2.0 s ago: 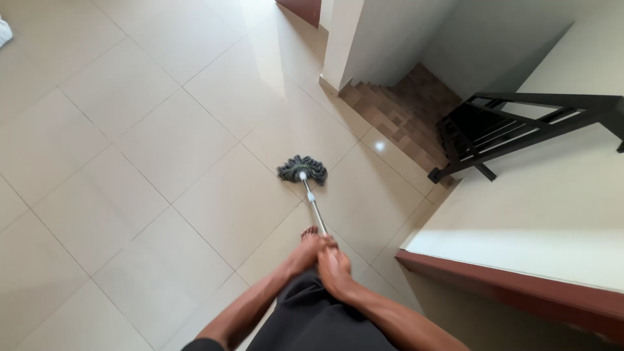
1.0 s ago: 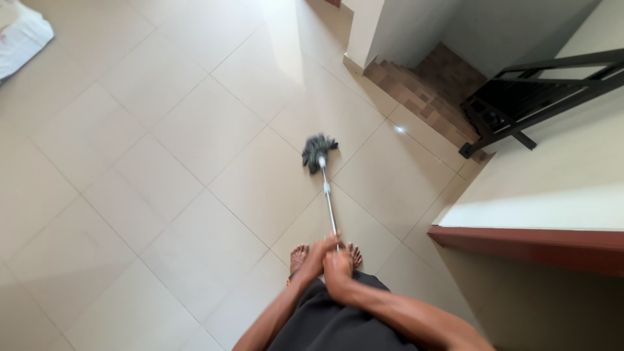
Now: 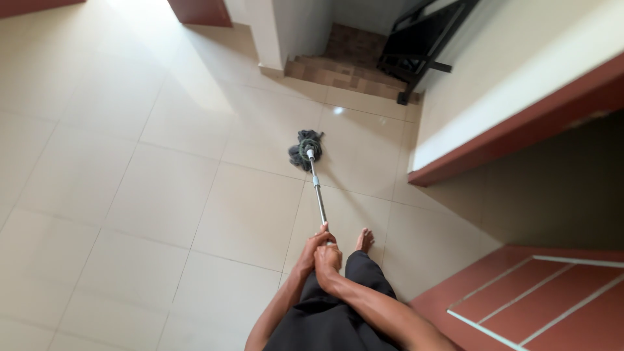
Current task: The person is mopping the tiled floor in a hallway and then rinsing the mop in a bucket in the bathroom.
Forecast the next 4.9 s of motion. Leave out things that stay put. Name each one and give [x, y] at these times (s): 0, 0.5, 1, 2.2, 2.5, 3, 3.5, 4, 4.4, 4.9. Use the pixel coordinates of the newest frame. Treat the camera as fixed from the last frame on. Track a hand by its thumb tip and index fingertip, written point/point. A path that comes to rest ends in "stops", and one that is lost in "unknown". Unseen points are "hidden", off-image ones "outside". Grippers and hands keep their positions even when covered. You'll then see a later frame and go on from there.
mop with grey string head and metal handle: [316, 180] [339, 183] [375, 209] [413, 208] [422, 177] [428, 230] [422, 232] [405, 239] [384, 273] [407, 243]
left hand: [331, 244]/[333, 241] [352, 255]/[352, 248] [377, 273]/[383, 264] [397, 282]/[405, 254] [395, 272]/[396, 264] [379, 278]/[379, 274] [392, 309]/[393, 305] [376, 332]/[380, 330] [364, 342]/[367, 339] [365, 337]/[370, 334]
right hand: [331, 256]/[334, 248] [344, 262]/[343, 262] [371, 270]/[374, 258] [387, 269]/[397, 253] [422, 259]/[431, 237] [432, 281]/[434, 285] [431, 251]/[436, 253] [408, 319]/[417, 305] [382, 350]/[392, 335] [414, 347]/[401, 343]

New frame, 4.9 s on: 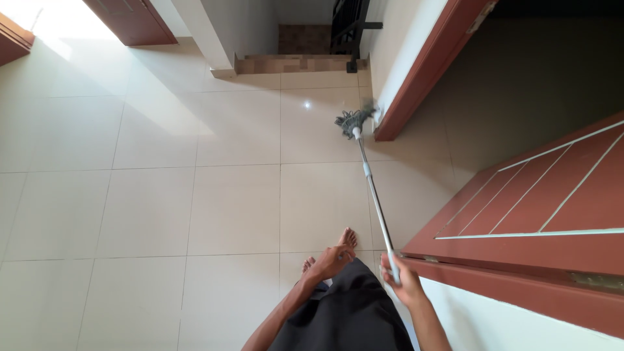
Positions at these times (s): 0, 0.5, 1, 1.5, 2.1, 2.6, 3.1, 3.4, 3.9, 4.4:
mop with grey string head and metal handle: [367, 169] [360, 179] [348, 187] [325, 197] [305, 188] [290, 199] [279, 211] [250, 183] [245, 210] [266, 235]
left hand: [348, 257]/[353, 255] [359, 257]/[365, 244] [360, 250]/[365, 241] [337, 252]/[344, 239] [329, 245]/[330, 231] [320, 243]/[320, 232] [316, 249]/[315, 242] [293, 223]/[287, 213] [280, 231]/[285, 232] [318, 251]/[314, 249]
right hand: [394, 255]/[384, 257] [375, 240]/[381, 231] [350, 249]/[350, 255] [330, 266]/[330, 265] [325, 257]/[326, 260] [322, 258]/[323, 261] [326, 268]/[323, 261] [296, 232]/[290, 220] [293, 244]/[288, 238] [329, 268]/[313, 257]

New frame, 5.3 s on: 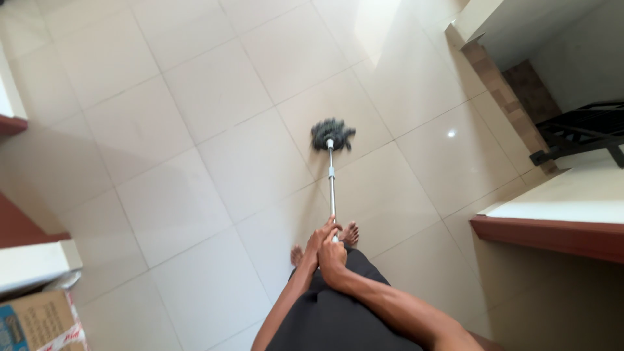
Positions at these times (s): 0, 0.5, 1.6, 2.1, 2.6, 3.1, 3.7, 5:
mop with grey string head and metal handle: [331, 173] [301, 204] [337, 185] [358, 178] [374, 164] [387, 166] [415, 196] [417, 251]
left hand: [338, 238]/[339, 231] [314, 261]/[315, 255] [336, 239]/[345, 226] [353, 235]/[361, 221] [362, 225]/[372, 211] [356, 215]/[365, 210] [356, 240]/[374, 237] [350, 255]/[357, 257]
right hand: [331, 250]/[334, 235] [307, 278]/[308, 267] [321, 246]/[323, 226] [342, 251]/[344, 238] [348, 243]/[357, 229] [334, 229]/[334, 228] [358, 234]/[375, 226] [344, 271]/[362, 278]

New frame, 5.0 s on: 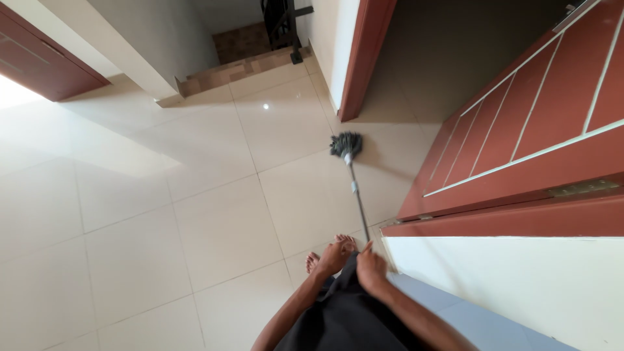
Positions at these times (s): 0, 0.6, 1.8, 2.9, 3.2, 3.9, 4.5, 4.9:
mop with grey string head and metal handle: [355, 186] [376, 183] [373, 208] [378, 238] [361, 202] [342, 224] [311, 227] [301, 259]
left hand: [351, 253]/[354, 245] [373, 251]/[376, 247] [393, 261]/[403, 247] [406, 298]/[405, 286] [390, 261]/[386, 248] [378, 286]/[378, 282] [348, 283]/[338, 266] [341, 303]/[341, 293]
right hand: [365, 258]/[374, 241] [433, 264]/[419, 263] [404, 269]/[405, 261] [407, 307]/[407, 290] [383, 268]/[383, 265] [377, 298]/[376, 289] [343, 300]/[341, 295] [348, 316]/[349, 316]

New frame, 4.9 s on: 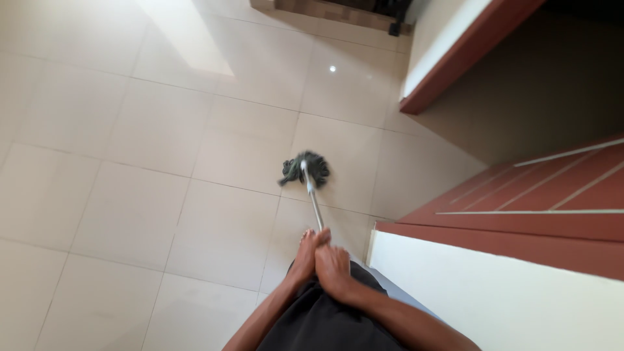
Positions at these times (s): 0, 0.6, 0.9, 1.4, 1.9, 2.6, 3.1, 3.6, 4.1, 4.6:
mop with grey string head and metal handle: [310, 186] [297, 209] [299, 193] [325, 228] [347, 263] [358, 273] [365, 316] [356, 313] [319, 292] [292, 304]
left hand: [324, 240]/[327, 234] [316, 264]/[315, 252] [328, 253]/[324, 236] [341, 289]/[340, 273] [363, 332]/[365, 314] [350, 321]/[363, 311] outside outside [355, 347]/[353, 347] outside/[338, 348]
right hand: [322, 255]/[323, 256] [312, 285]/[313, 283] [325, 266]/[325, 247] [338, 305]/[335, 294] [354, 344]/[354, 333] [357, 333]/[356, 321] outside outside outside outside/[334, 342]

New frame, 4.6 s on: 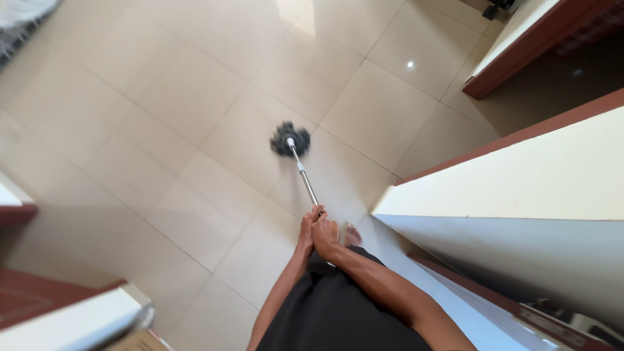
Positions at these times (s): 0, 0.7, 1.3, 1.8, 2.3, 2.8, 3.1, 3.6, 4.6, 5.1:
mop with grey string head and metal handle: [300, 166] [281, 155] [302, 175] [301, 184] [304, 186] [304, 198] [293, 183] [290, 208] [265, 229] [247, 244]
left hand: [325, 215]/[324, 212] [314, 235]/[314, 228] [340, 227]/[337, 211] [345, 226]/[344, 219] [345, 229]/[344, 224] [359, 239]/[353, 244] [340, 215]/[333, 221] [343, 239]/[335, 244] [315, 255]/[308, 260] [297, 267]/[293, 273]
right hand: [319, 230]/[320, 221] [331, 203]/[327, 205] [352, 214]/[356, 214] [345, 242]/[342, 225] [343, 241]/[338, 229] [342, 273]/[356, 269] [322, 239]/[337, 240] [328, 270]/[342, 270] [300, 287]/[314, 287] [280, 298]/[294, 296]

